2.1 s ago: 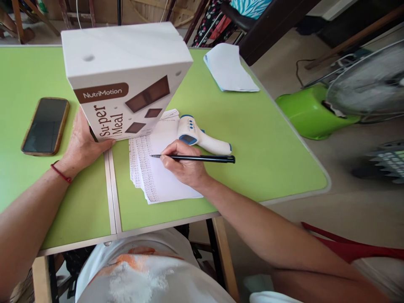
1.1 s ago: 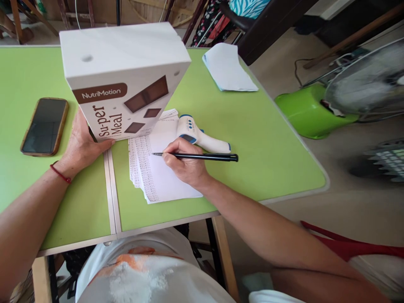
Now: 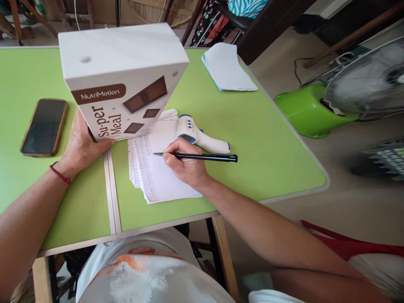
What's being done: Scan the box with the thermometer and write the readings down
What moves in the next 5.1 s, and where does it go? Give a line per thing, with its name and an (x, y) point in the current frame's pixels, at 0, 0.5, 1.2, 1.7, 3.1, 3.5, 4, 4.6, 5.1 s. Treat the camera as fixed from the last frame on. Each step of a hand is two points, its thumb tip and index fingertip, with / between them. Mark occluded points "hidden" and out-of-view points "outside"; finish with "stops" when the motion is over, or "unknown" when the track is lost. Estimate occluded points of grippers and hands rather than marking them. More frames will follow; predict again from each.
white NutriMotion Super Meal box: (123, 86) (125, 87) (123, 92) (123, 96) (121, 92) (122, 95) (121, 111) (127, 111) (128, 109)
black pen: (195, 156) (197, 164) (165, 164) stops
white and blue infrared thermometer: (199, 137) (199, 137) (199, 137) (199, 137) (194, 136) (193, 132) (162, 153) (149, 148) (152, 148)
left hand: (114, 141)/(102, 113) (119, 138)/(100, 110) (118, 139)/(91, 99) (114, 140)/(93, 101) (113, 136)/(88, 97) (114, 136)/(94, 103) (106, 130)/(97, 116) (117, 151)/(103, 115) (117, 151)/(105, 119)
right hand: (166, 154)/(169, 158) (169, 149)/(167, 150) (171, 150)/(155, 148) (167, 150)/(154, 152) (185, 139)/(182, 124) (186, 143)/(189, 135) (148, 157)/(150, 160) (137, 153)/(140, 156) (137, 151)/(136, 147)

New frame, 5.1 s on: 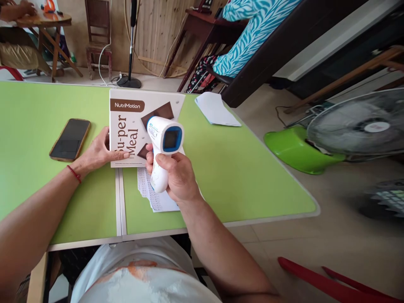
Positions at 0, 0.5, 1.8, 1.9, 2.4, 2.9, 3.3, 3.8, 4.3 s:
white NutriMotion Super Meal box: (143, 128) (144, 128) (140, 116) stops
black pen: (169, 178) (169, 178) (169, 178) (171, 184) (196, 166) (194, 171) stops
white and blue infrared thermometer: (163, 150) (162, 152) (197, 156) stops
left hand: (132, 157)/(123, 134) (130, 152)/(122, 134) (131, 154)/(117, 126) stops
right hand: (150, 155)/(148, 155) (150, 158)/(151, 158) (176, 163)/(162, 169) (174, 165)/(167, 174) (168, 165)/(167, 164) (165, 170)/(166, 173) stops

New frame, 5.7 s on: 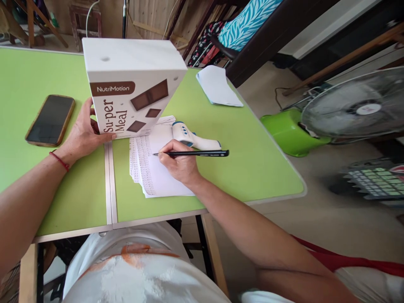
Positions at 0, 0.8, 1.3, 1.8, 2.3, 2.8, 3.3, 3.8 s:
white NutriMotion Super Meal box: (133, 90) (131, 91) (134, 93) (134, 105) (135, 106) (134, 107) (134, 107) (138, 109)
black pen: (191, 153) (175, 169) (171, 170) stops
white and blue infrared thermometer: (193, 139) (193, 139) (188, 134) (167, 129) (156, 130) (155, 131) (155, 131) (189, 136)
left hand: (121, 138)/(105, 103) (120, 135)/(103, 100) (118, 132)/(95, 87) (118, 132)/(99, 95) (118, 136)/(104, 98) (118, 137)/(109, 102) (118, 137)/(108, 102) (119, 141)/(110, 105)
right hand: (160, 154)/(162, 158) (170, 155)/(158, 156) (186, 145)/(186, 132) (151, 145)/(155, 148) (142, 141)/(143, 145) (141, 141)/(142, 145) (144, 144)/(143, 146) (183, 147)/(184, 136)

